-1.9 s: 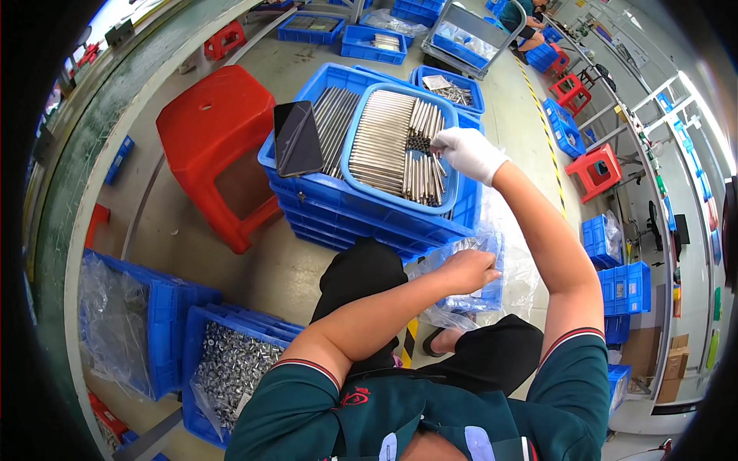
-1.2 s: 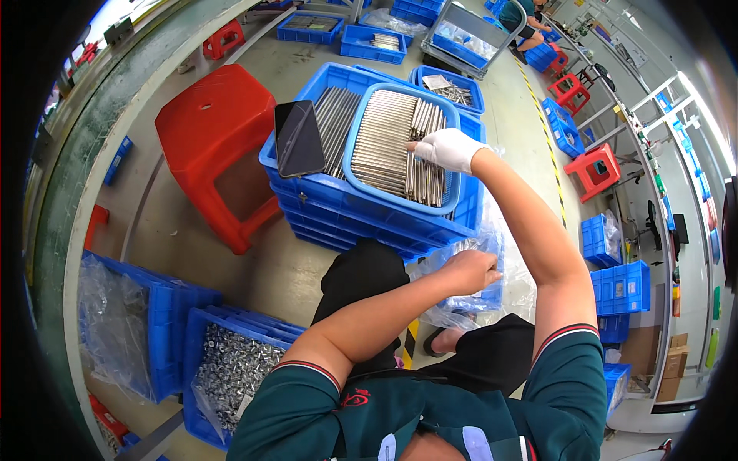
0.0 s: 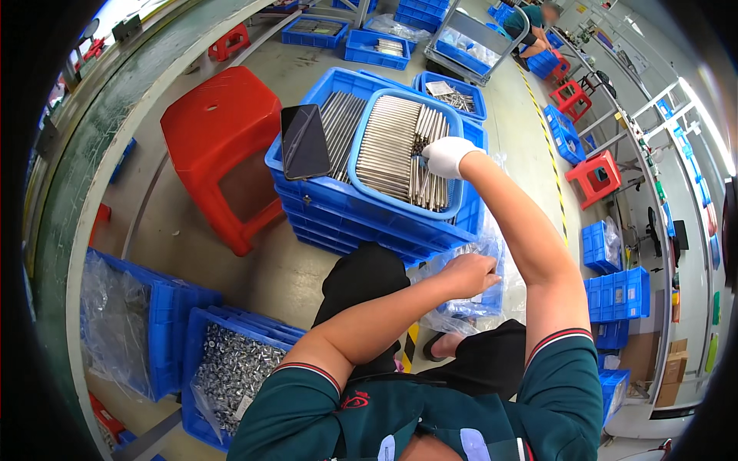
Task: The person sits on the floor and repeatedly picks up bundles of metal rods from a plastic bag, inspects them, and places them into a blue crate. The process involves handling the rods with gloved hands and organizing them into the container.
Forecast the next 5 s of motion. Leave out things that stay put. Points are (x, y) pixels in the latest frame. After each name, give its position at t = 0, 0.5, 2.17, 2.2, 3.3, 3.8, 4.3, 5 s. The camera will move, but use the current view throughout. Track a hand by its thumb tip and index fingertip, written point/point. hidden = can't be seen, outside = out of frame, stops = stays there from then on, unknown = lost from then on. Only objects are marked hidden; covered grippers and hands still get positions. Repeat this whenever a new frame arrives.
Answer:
left hand: (497, 279)/(487, 274) (497, 281)/(487, 275) (500, 269)/(499, 269) (499, 268)/(498, 268) (491, 265)/(485, 270) (496, 271)/(494, 274) (495, 276)/(493, 279) (499, 272)/(495, 276)
right hand: (438, 163)/(433, 162) (414, 164)/(413, 162) (473, 299)/(473, 298) (472, 294)/(472, 292) (439, 268)/(440, 270) (451, 279)/(450, 279) (449, 282)/(450, 284) (484, 299)/(485, 297)

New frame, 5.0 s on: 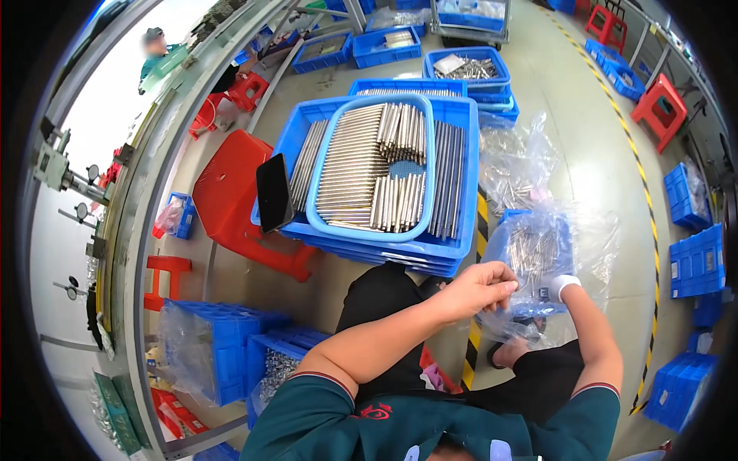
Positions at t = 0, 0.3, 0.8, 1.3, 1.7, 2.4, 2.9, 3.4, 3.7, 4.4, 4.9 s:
bundle of short metal rods: hidden (569, 273) (532, 266) (535, 258) (541, 260) (539, 269) (536, 272) (535, 273) (532, 270) (544, 271) (528, 281)
left hand: (515, 285)/(516, 288) (513, 267)/(514, 270) (510, 258)/(509, 267) (515, 262)/(513, 266) (516, 266)/(517, 266) (510, 263)/(516, 266) (507, 268)/(511, 270) (504, 270)/(505, 270) (505, 268)/(505, 273) (505, 265)/(505, 264) (509, 272)/(506, 274)
right hand: (551, 293)/(554, 290) (568, 280)/(573, 285) (532, 276)/(533, 284) (535, 271)/(538, 276) (538, 272)/(541, 276) (536, 277)/(541, 277) (532, 284)/(538, 281) (530, 283)/(535, 283) (528, 281)/(535, 281) (538, 281)/(542, 281) (525, 290)/(535, 289)

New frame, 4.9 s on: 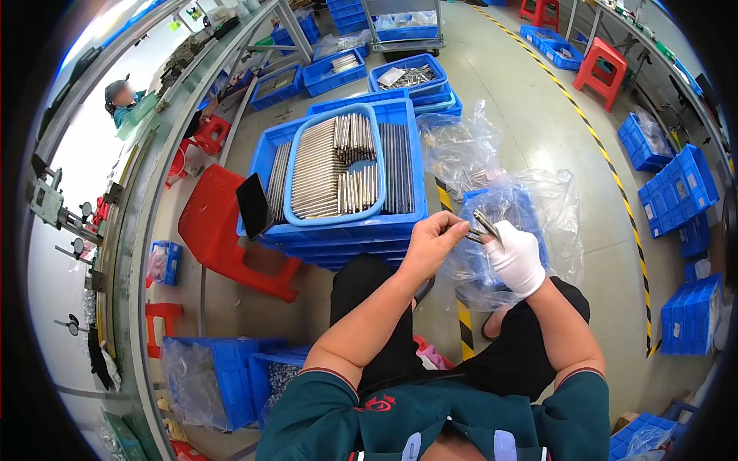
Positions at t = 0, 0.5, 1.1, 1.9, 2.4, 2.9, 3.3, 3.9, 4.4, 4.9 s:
bundle of short metal rods: (485, 229) (482, 228) (480, 228) (481, 241) (480, 240) (480, 241) (480, 239) (476, 246) (475, 244) (468, 255)
right hand: (485, 238)/(495, 236) (482, 236)/(490, 235) (481, 237)/(489, 237) (482, 244)/(483, 258) (484, 244)/(480, 255) (484, 246)/(477, 254) (482, 242)/(482, 256) (479, 248)/(483, 258) (477, 249)/(482, 254) (472, 258)/(481, 264)

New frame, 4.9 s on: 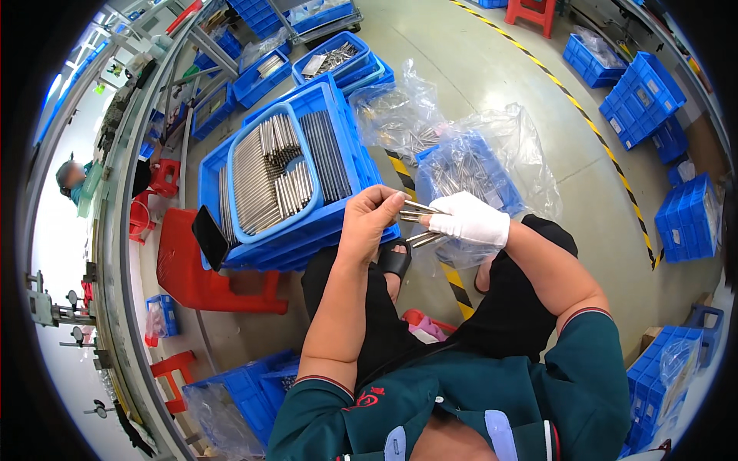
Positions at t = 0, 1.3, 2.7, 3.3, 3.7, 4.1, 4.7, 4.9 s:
bundle of short metal rods: (421, 221) (445, 185) (419, 221) (426, 182) (427, 185) (429, 183) (425, 193) (425, 194)
left hand: (402, 195)/(405, 201) (421, 181)/(439, 174) (418, 184)/(417, 192) (383, 171)/(395, 182) (393, 180)/(402, 188) (403, 185)/(410, 191) (401, 187)/(404, 197) (406, 190)/(405, 201)
right hand: (424, 224)/(439, 226) (437, 163)/(436, 164) (413, 215)/(413, 231) (429, 190)/(433, 202) (430, 193)/(438, 196) (429, 191)/(437, 192) (427, 200)/(435, 199) (425, 202)/(434, 200)

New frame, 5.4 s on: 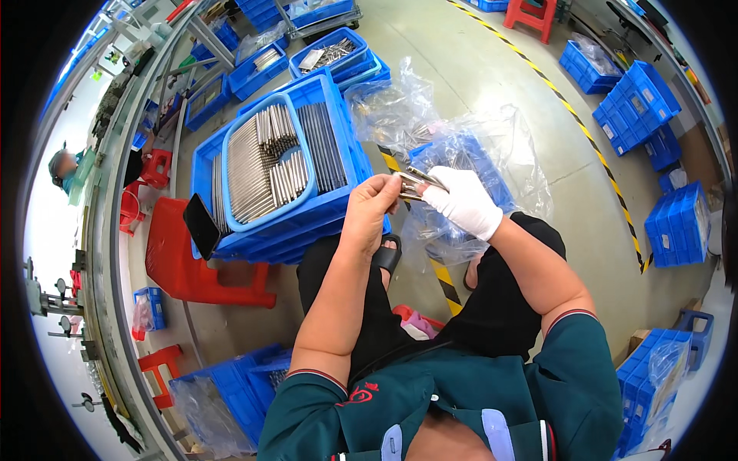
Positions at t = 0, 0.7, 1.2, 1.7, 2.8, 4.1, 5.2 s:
bundle of short metal rods: (420, 184) (419, 187) (419, 192) (422, 189) (421, 193) (426, 202) (416, 209)
left hand: (398, 177)/(402, 191) (400, 183)/(407, 187) (401, 185)/(407, 192) (399, 186)/(405, 195) (400, 190)/(408, 198) (400, 193)/(406, 200) (398, 197)/(398, 199)
right hand: (421, 191)/(430, 192) (420, 193)/(429, 193) (420, 196)/(429, 193) (423, 193)/(432, 191) (423, 195)/(431, 194) (426, 206)/(433, 206) (415, 205)/(430, 213)

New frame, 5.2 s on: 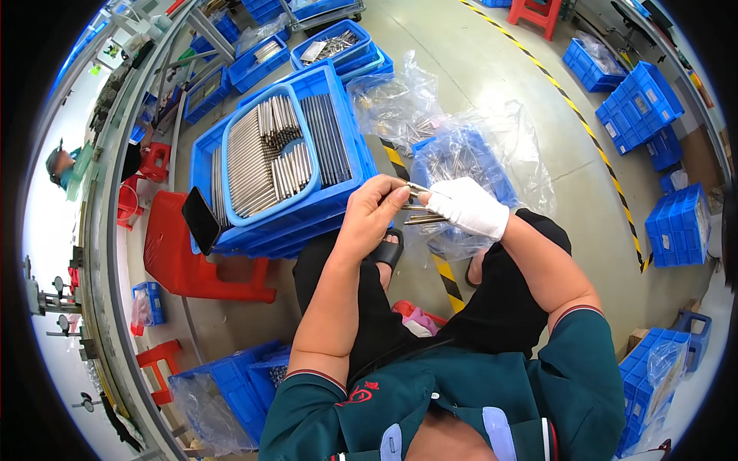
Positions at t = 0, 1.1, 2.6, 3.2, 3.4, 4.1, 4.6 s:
bundle of short metal rods: (423, 204) (426, 197) (430, 202) (422, 222) (425, 215) (412, 225) (349, 182)
left hand: (405, 192)/(404, 193) (411, 187)/(414, 189) (394, 186)/(395, 187) (407, 201)/(408, 197) (395, 184)/(396, 187) (412, 181)/(421, 189) (426, 199)/(422, 208)
right hand: (422, 200)/(436, 209) (425, 199)/(431, 206) (431, 203)/(438, 211) (429, 220)/(431, 222) (431, 212)/(439, 214) (404, 241)/(402, 234) (349, 203)/(360, 194)

